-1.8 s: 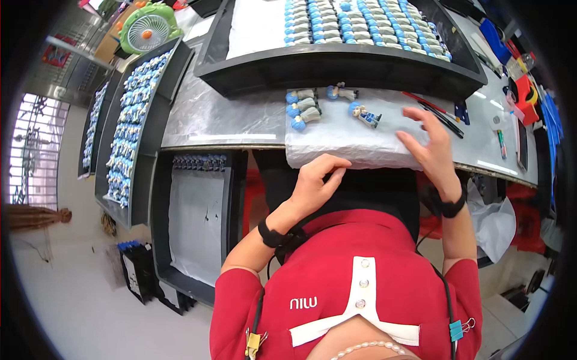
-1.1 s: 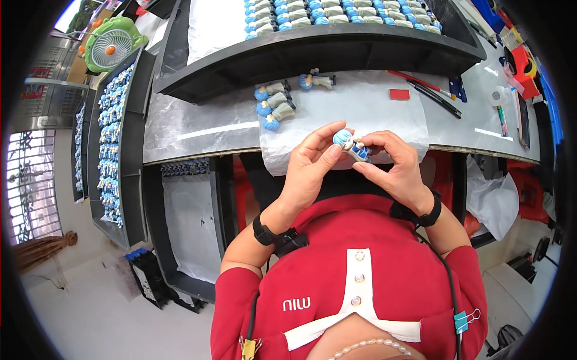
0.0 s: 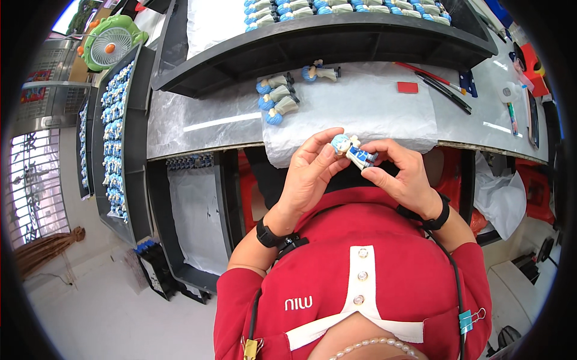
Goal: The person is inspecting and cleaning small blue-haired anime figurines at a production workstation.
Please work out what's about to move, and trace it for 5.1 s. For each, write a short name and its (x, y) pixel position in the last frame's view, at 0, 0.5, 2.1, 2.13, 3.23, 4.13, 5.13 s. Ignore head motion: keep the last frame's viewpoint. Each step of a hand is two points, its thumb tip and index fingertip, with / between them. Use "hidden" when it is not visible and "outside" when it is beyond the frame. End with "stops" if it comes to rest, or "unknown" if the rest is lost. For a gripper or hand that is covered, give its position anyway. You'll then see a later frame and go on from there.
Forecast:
blue-haired anime figurine: (352, 150) (353, 149) (347, 153) (346, 153) (238, 184) (240, 188) hidden
left hand: (329, 145)/(338, 128) (342, 154)/(340, 119) (346, 163)/(339, 123) (339, 165)/(331, 123) (240, 191)/(237, 183) (242, 194)/(239, 188) (276, 153)/(270, 131)
right hand: (365, 174)/(366, 149) (361, 172)/(365, 147) (363, 174)/(361, 154) (363, 172)/(360, 154) (334, 148)/(325, 145) (345, 128)/(334, 123) (311, 122)/(299, 107)

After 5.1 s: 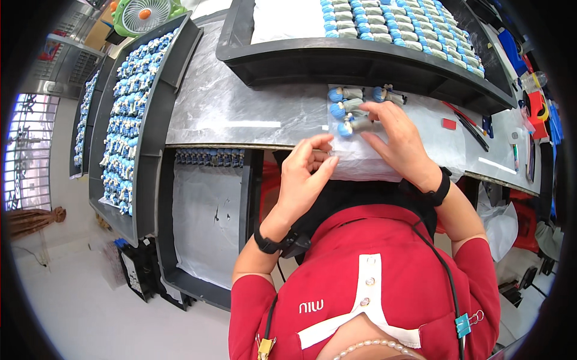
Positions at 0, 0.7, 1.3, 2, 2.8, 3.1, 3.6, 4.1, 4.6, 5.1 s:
blue-haired anime figurine: (357, 127) (378, 147) (386, 157) (384, 153) (224, 113) (197, 110) (211, 107) stops
blue-haired anime figurine: (389, 95) (389, 95) (389, 95) (389, 95) (389, 106) (385, 112) (397, 139) (397, 143) (395, 145) (403, 155)
left hand: (335, 162)/(330, 139) (367, 153)/(362, 130) (369, 154)/(370, 135) (376, 153)/(371, 125) (228, 113)/(216, 99) (202, 109)/(190, 102) (373, 139)/(374, 114) (382, 139)/(386, 125) (378, 133)/(386, 125) (387, 144)/(393, 128)
right hand: (371, 138)/(367, 122) (384, 162)/(390, 140) (391, 179)/(396, 154) (387, 173)/(391, 155) (397, 116)/(399, 100) (394, 127)/(403, 112) (403, 160)/(411, 139) (414, 161)/(408, 145) (413, 159)/(403, 146) (418, 175)/(412, 154)

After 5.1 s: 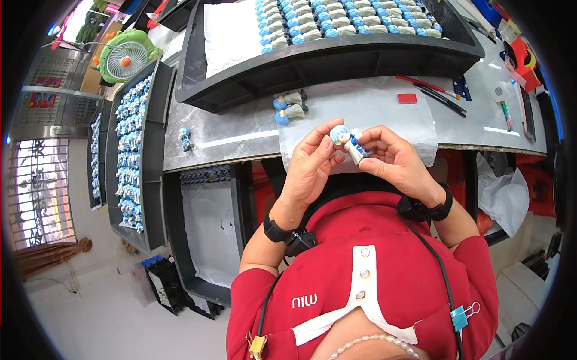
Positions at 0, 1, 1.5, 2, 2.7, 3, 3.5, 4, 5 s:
blue-haired anime figurine: (349, 144) (347, 130) (347, 132) (349, 135) (354, 135) (353, 135) (347, 141) (345, 145) (355, 136)
left hand: (327, 138)/(338, 120) (328, 127)/(337, 113) (328, 127)/(338, 112) (330, 131)/(338, 112) (338, 137)/(341, 110) (337, 138)/(341, 110) (333, 139)/(346, 124) (331, 141)/(349, 130) (334, 142)/(339, 122)
right hand: (365, 162)/(358, 142) (364, 141)/(357, 133) (361, 149)/(356, 135) (360, 157)/(357, 134) (361, 159)/(363, 124) (357, 162)/(362, 122) (349, 172)/(357, 113) (345, 174)/(348, 123) (371, 151)/(364, 126)

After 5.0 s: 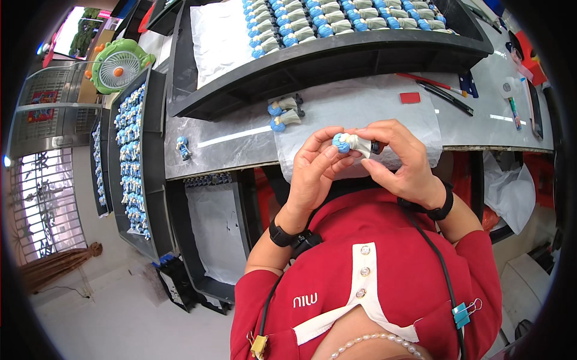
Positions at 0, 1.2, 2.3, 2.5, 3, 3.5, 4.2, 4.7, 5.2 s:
left hand: (333, 149)/(338, 127) (341, 151)/(350, 126) (339, 136)/(346, 117) (337, 136)/(344, 117) (336, 132)/(342, 116) (339, 131)/(349, 120) (340, 133)/(351, 123) (339, 134)/(350, 119) (338, 135)/(348, 118)
right hand: (372, 158)/(363, 134) (364, 167)/(359, 144) (363, 169)/(363, 143) (363, 168)/(362, 144) (361, 169)/(362, 142) (362, 168)/(367, 140) (364, 168)/(368, 140) (361, 173)/(364, 148) (362, 172)/(365, 150)

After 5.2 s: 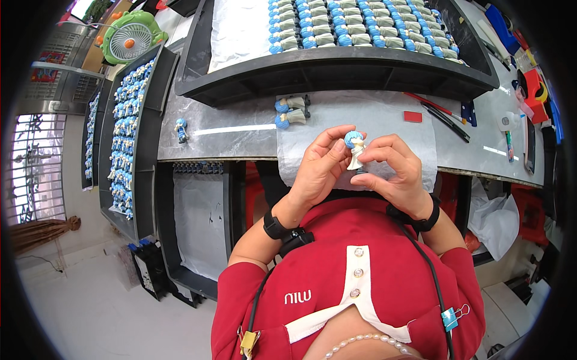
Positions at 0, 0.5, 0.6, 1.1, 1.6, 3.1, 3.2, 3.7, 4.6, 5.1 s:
blue-haired anime figurine: (356, 151) (355, 150) (353, 151) (343, 149) (340, 147) (187, 134) stops
blue-haired anime figurine: (292, 118) (292, 118) (292, 118) (292, 118) (292, 118) (304, 135) (305, 135) (330, 144) (345, 151) (345, 149)
left hand: (341, 141)/(352, 126) (347, 147)/(353, 125) (347, 148)/(353, 125) (330, 140)/(345, 121) (328, 141)/(341, 118) (283, 138)/(284, 116) (284, 138)/(287, 116) (304, 139)/(322, 123) (319, 135)/(340, 133) (319, 138)/(337, 122)
right hand: (359, 179)/(365, 158) (357, 180)/(364, 159) (356, 183)/(361, 164) (366, 169)/(370, 160) (360, 165)/(364, 158) (316, 147)/(317, 131) (316, 149)/(317, 132) (333, 170)/(344, 143) (349, 176)/(357, 150) (351, 173)/(360, 148)

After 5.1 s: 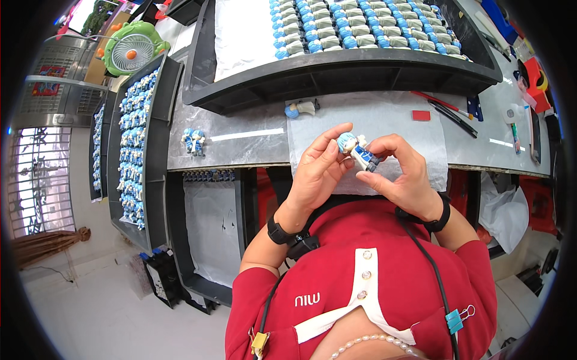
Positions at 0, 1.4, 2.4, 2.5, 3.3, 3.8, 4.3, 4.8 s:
blue-haired anime figurine: (357, 151) (358, 154) (359, 156) (359, 155) (353, 158) (239, 191) (241, 196) (249, 197)
left hand: (331, 141)/(347, 125) (341, 143)/(353, 126) (342, 148)/(350, 128) (341, 148)/(349, 128) (343, 157)/(353, 130) (243, 195)/(238, 174) (246, 199)/(238, 191) (254, 202)/(247, 190)
right hand: (364, 175)/(372, 150) (360, 184)/(370, 135) (361, 185)/(366, 138) (361, 185)/(365, 138) (358, 182)/(363, 134) (386, 158)/(382, 116) (386, 149)/(377, 114) (380, 152)/(370, 121)

